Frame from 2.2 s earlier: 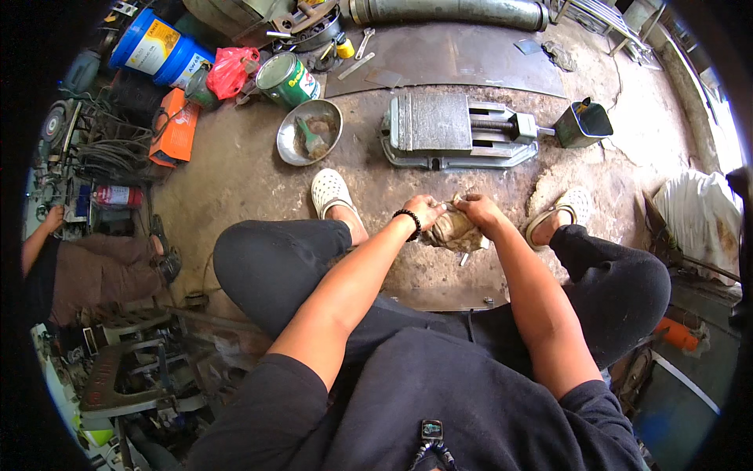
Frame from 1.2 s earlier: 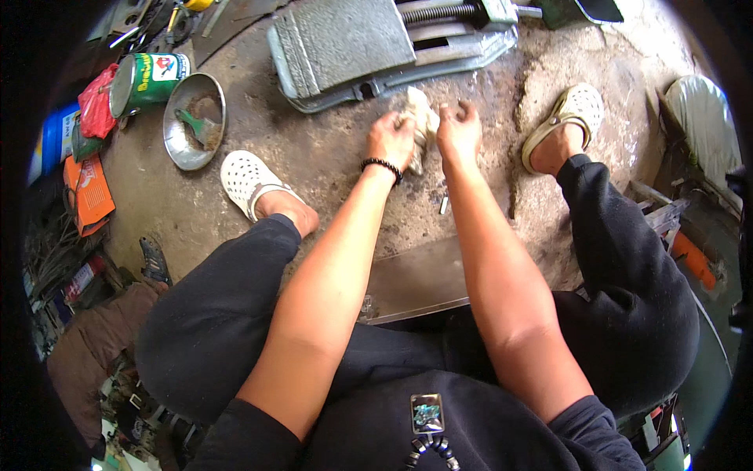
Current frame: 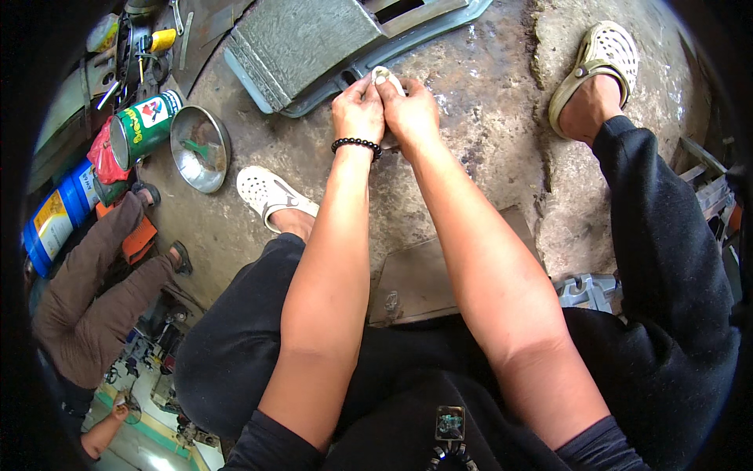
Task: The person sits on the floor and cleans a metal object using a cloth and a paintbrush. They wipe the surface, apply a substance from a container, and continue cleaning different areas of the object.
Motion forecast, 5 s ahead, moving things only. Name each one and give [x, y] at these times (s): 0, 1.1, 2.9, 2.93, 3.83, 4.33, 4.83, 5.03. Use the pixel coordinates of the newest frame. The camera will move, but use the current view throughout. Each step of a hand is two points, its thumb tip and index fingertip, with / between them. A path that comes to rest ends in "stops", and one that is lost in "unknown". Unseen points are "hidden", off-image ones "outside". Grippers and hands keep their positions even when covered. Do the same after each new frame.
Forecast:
dirty white cloth rag: [385, 82] [347, 82] [347, 108] [349, 106] [350, 73] [319, 103] [339, 102] [334, 92]
left hand: [373, 85]/[373, 76] [332, 207]/[327, 176] [278, 303]/[258, 250] [278, 296]/[259, 243] [282, 312]/[267, 269] [282, 318]/[268, 275] [287, 316]/[272, 270] [290, 312]/[276, 266]
right hand: [382, 81]/[394, 84] [362, 53]/[380, 53] [362, 105]/[368, 91] [364, 102]/[370, 88] [370, 66]/[380, 52] [332, 99]/[339, 83] [353, 98]/[356, 82] [349, 88]/[359, 72]

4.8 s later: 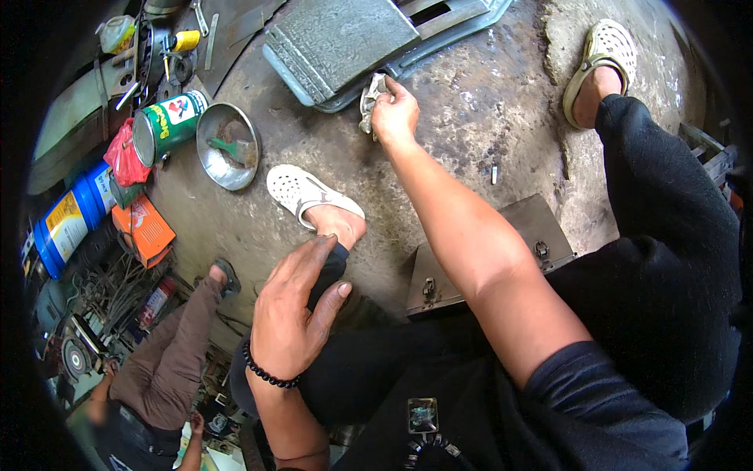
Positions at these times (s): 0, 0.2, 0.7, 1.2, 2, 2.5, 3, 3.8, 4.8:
dirty white cloth rag: [372, 99] [368, 90] [337, 121] [383, 147] [327, 181] [376, 93] [406, 63] [371, 84] [401, 63]
left hand: [344, 287]/[331, 241] [347, 283]/[335, 237] [350, 291]/[338, 244] [341, 253]/[328, 212] [327, 190]/[335, 153] [385, 224]/[381, 192] [381, 253]/[377, 219] [375, 267]/[373, 233] [396, 255]/[394, 219]
right hand: [386, 95]/[387, 81] [383, 86]/[390, 71] [351, 108]/[352, 95] [387, 129]/[370, 119] [315, 129]/[310, 143] [376, 89]/[392, 87] [409, 62]/[420, 58] [370, 83]/[385, 75] [403, 61]/[417, 56]

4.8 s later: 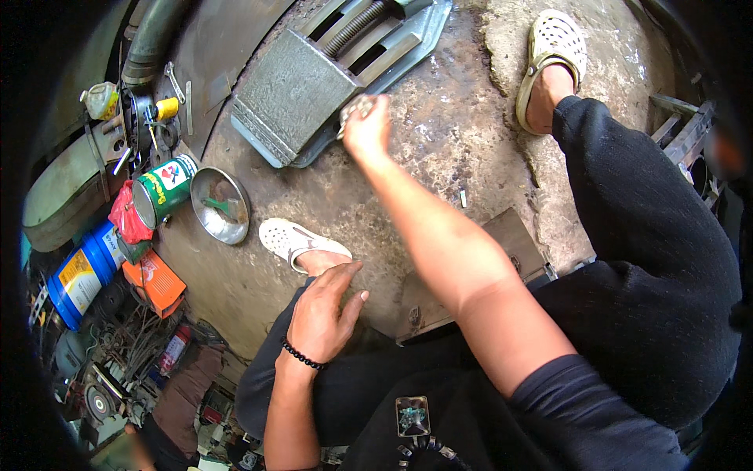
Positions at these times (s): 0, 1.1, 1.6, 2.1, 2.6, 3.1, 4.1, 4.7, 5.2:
dirty white cloth rag: [354, 111] [370, 89] [309, 193] [343, 220] [351, 219] [426, 250] [405, 176] [370, 158] [351, 147]
left hand: [363, 296]/[358, 265] [367, 286]/[363, 255] [365, 286]/[361, 261] [342, 277]/[322, 254] [337, 231]/[340, 220] [422, 239]/[404, 194] [395, 166]/[402, 163] [360, 155]/[372, 144] [350, 147]/[349, 132]
right hand: [355, 109]/[367, 101] [375, 86]/[391, 81] [303, 192]/[318, 172] [332, 225]/[342, 198] [368, 211]/[371, 200] [417, 236]/[416, 232] [385, 153]/[384, 150] [359, 143]/[362, 121] [346, 132]/[354, 118]

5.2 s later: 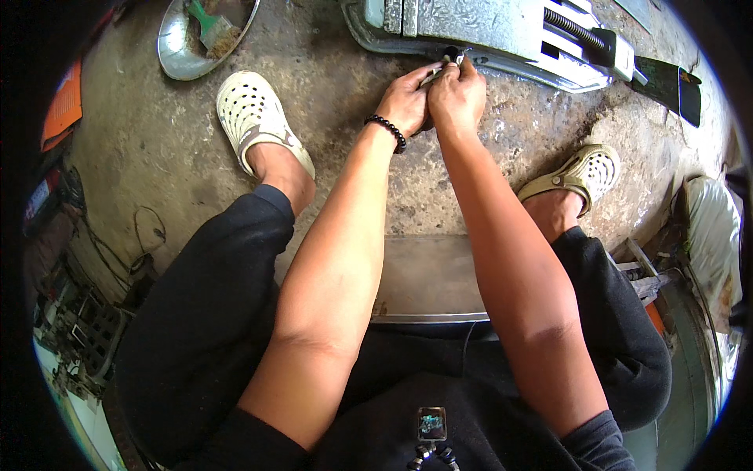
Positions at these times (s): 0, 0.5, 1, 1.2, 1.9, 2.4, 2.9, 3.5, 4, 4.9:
dirty white cloth rag: [433, 78] [412, 101] [423, 109] [422, 113] [439, 132] [443, 141] [453, 128] [448, 119] [475, 174] [652, 262]
left hand: [438, 79]/[446, 65] [415, 74]/[426, 66] [426, 84]/[430, 76] [424, 82]/[429, 74] [440, 102]/[442, 91] [445, 114]/[446, 103] [446, 139]/[457, 114] [442, 115]/[441, 93] [466, 159]/[463, 142] [609, 238]/[642, 208]
right hand: [451, 64]/[459, 59] [440, 58]/[447, 62] [437, 62]/[452, 57] [432, 64]/[447, 62] [441, 78]/[447, 64] [448, 87]/[443, 60] [463, 102]/[469, 77] [455, 81]/[462, 60] [485, 135]/[491, 120] [711, 302]/[719, 242]

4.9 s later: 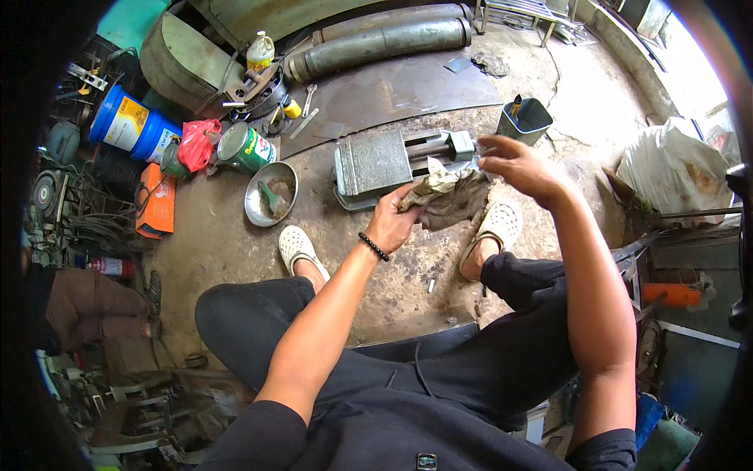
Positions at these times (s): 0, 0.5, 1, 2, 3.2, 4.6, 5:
dirty white cloth rag: [447, 195] [445, 224] [378, 152] [383, 148] stops
paintbrush with yellow and black handle: [515, 107] [515, 107] [515, 107] [537, 113] [581, 151] [585, 160] [579, 151]
dark green plastic container: [524, 121] [524, 121] [524, 121] [524, 121] [548, 159] stops
left hand: [421, 207]/[427, 185] [437, 236]/[436, 215] [368, 149]/[374, 138] [515, 149]/[491, 96] [532, 171]/[549, 130] [527, 169]/[543, 130] [526, 168]/[542, 129]
right hand: [480, 162]/[480, 147] [445, 212]/[447, 208] [532, 123]/[540, 114] [545, 108]/[548, 109] [599, 149]/[601, 152] [604, 168]/[604, 167] [599, 169]/[597, 163]

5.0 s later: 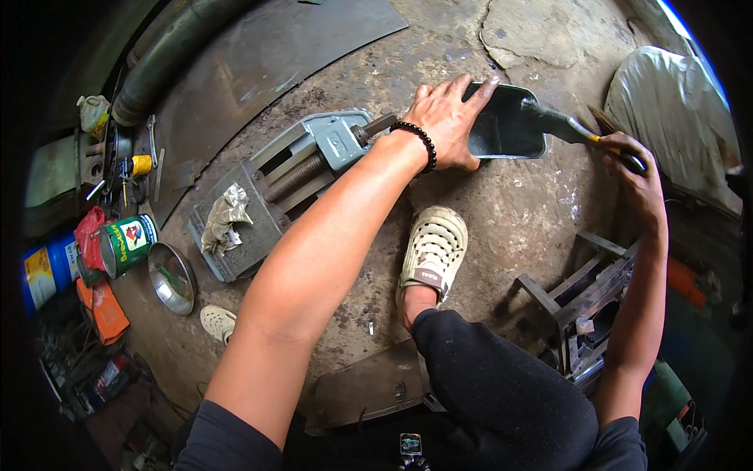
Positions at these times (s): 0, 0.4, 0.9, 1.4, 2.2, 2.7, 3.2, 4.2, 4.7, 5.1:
paintbrush with yellow and black handle: [574, 128] [595, 135] [576, 130] [600, 129] [566, 126] [605, 133] [600, 140] [584, 121] [598, 140] [561, 126]
left hand: [469, 157]/[491, 78] [461, 156]/[484, 78] [466, 156]/[485, 74] [462, 158]/[480, 77] [459, 156]/[478, 76] [451, 161]/[467, 79] [456, 160]/[473, 78] stops
right hand: [607, 159]/[604, 145] [625, 164]/[622, 151] [612, 123]/[605, 121] [639, 150]/[631, 136] [596, 139]/[589, 130] [637, 145]/[628, 139] [627, 141]/[620, 137] [622, 144]/[613, 134] [634, 147]/[624, 143] [600, 125]/[589, 124]

